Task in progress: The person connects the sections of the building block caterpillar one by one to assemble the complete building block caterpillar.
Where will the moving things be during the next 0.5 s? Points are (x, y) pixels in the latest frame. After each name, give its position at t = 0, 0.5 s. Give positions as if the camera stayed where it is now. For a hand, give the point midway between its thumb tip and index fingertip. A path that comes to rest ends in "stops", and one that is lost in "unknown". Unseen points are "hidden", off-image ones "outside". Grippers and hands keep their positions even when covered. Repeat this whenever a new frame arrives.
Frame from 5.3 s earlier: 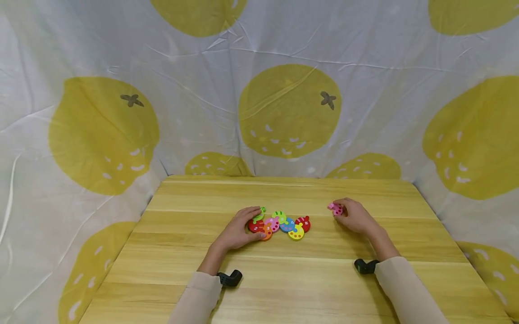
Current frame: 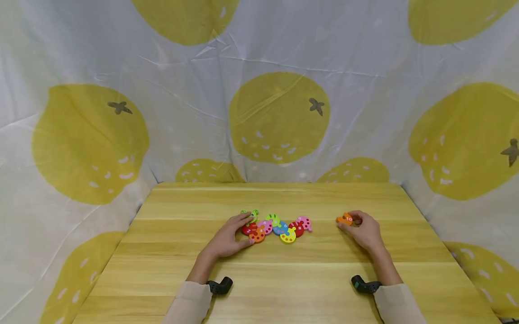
orange caterpillar block section: (345, 219) (327, 220)
right hand: (339, 219) (322, 221)

